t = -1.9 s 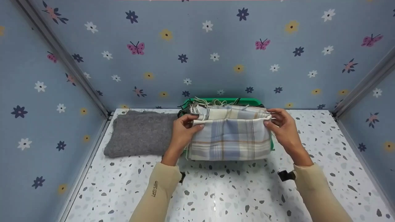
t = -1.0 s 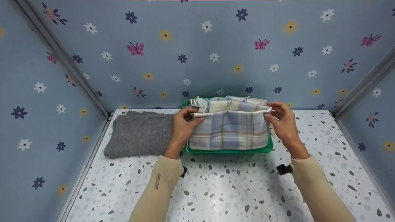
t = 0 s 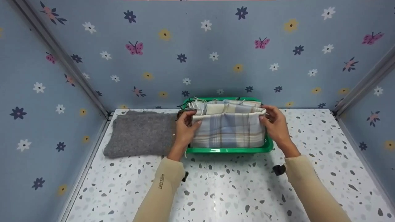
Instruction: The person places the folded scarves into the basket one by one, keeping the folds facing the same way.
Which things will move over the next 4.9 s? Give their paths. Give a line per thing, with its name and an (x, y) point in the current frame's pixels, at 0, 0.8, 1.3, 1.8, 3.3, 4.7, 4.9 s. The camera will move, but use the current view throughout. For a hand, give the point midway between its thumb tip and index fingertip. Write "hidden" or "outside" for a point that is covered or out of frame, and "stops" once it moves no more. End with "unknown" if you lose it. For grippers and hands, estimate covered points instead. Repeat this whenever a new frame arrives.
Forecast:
left hand: (194, 114) (189, 120) (171, 126) (150, 136) (109, 146) (110, 152) (111, 153)
right hand: (257, 109) (259, 113) (263, 117) (264, 123) (219, 166) (209, 169) (206, 169)

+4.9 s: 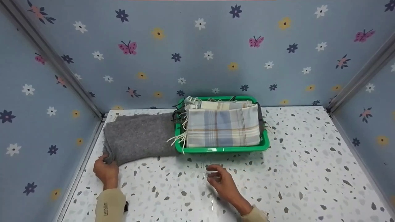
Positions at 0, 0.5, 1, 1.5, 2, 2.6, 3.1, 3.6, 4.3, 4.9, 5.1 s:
folded gray wool scarf: (140, 137) (139, 138) (139, 139) (139, 140) (138, 142) (137, 144) (137, 144) (137, 145) (135, 148) (135, 151) (135, 152)
left hand: (106, 156) (105, 158) (105, 161) (105, 163) (105, 164) (106, 167) (106, 168) (107, 170) (106, 174) (104, 180) (104, 181)
right hand: (203, 169) (200, 170) (197, 170) (195, 170) (193, 170) (192, 171) (189, 170) (187, 169) (183, 164) (179, 159) (178, 157)

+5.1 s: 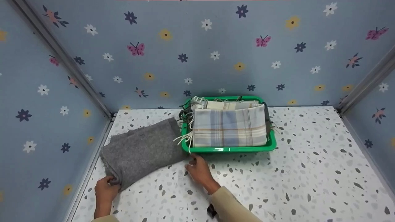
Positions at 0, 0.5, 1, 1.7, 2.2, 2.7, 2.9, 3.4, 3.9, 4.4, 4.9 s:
folded gray wool scarf: (143, 150) (143, 153) (142, 155) (145, 160) (147, 162) (147, 165) (147, 165) (147, 166) (147, 167) (149, 171) (150, 175)
left hand: (113, 179) (111, 182) (111, 184) (110, 185) (109, 188) (108, 189) (105, 186) (103, 167) (107, 169) (107, 173) (109, 179)
right hand: (184, 156) (178, 154) (177, 157) (183, 167) (184, 175) (183, 178) (182, 170) (179, 154) (180, 157) (181, 161) (182, 168)

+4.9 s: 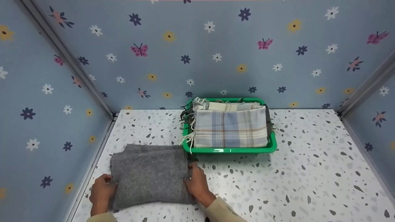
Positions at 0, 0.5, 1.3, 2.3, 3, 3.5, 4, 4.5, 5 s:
folded gray wool scarf: (151, 175) (152, 179) (154, 179) (158, 189) (159, 189) (162, 190) (165, 190) (171, 190) (176, 190)
left hand: (110, 178) (111, 182) (114, 164) (119, 177) (121, 177) (124, 177) (126, 178) (131, 177) (135, 177)
right hand: (183, 169) (184, 173) (184, 157) (190, 165) (193, 166) (198, 167) (199, 168) (205, 167) (208, 168)

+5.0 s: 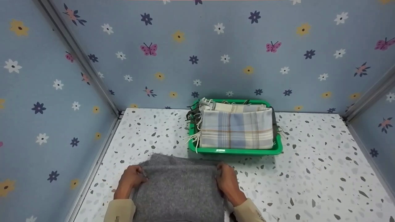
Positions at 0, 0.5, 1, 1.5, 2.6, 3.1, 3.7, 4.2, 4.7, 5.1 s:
folded gray wool scarf: (180, 189) (185, 189) (192, 189) (199, 190) (215, 190) (221, 190) (228, 191) (232, 192) (235, 192) (236, 192)
left hand: (140, 175) (146, 174) (151, 174) (158, 173) (172, 173) (179, 173) (186, 174) (190, 174) (193, 174) (194, 174)
right hand: (213, 168) (218, 168) (224, 169) (231, 169) (246, 171) (253, 172) (260, 173) (265, 173) (268, 173) (269, 174)

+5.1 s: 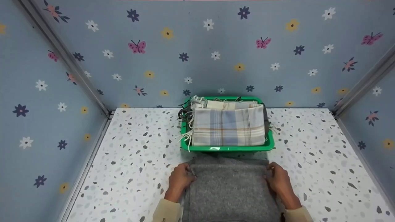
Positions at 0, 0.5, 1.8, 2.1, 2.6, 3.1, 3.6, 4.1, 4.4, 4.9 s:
folded gray wool scarf: (230, 189) (231, 190) (231, 188) (233, 188) (235, 186) (237, 181) (239, 172) (239, 162) (239, 154) (239, 142)
left hand: (187, 173) (188, 172) (187, 162) (186, 163) (188, 162) (187, 159) (185, 154) (184, 145) (182, 138) (179, 126)
right hand: (262, 170) (262, 169) (265, 162) (268, 163) (273, 160) (278, 157) (282, 151) (286, 142) (285, 134) (286, 121)

